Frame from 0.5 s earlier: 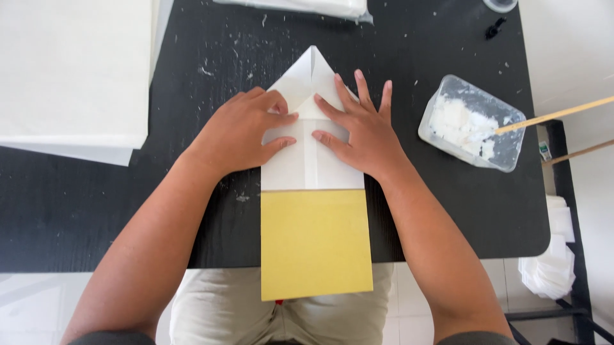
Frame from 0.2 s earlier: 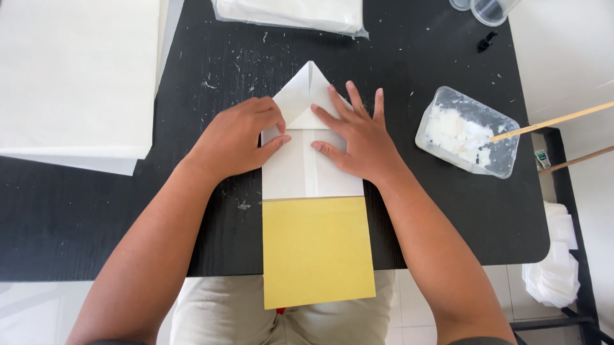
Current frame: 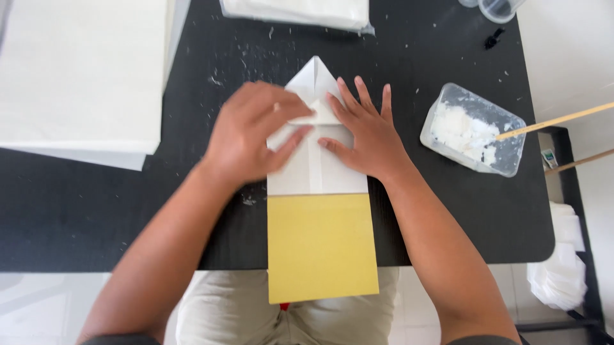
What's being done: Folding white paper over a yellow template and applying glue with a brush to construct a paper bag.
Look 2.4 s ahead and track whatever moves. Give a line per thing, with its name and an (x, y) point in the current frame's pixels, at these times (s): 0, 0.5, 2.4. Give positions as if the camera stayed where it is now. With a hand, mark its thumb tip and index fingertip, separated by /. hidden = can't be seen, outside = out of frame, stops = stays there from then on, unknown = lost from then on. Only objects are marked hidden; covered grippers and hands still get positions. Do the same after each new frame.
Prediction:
left hand: (309, 135)/(308, 123) (311, 86)/(353, 126) (349, 341)/(324, 320)
right hand: (317, 139)/(325, 98) (325, 132)/(325, 94) (324, 142)/(334, 85)

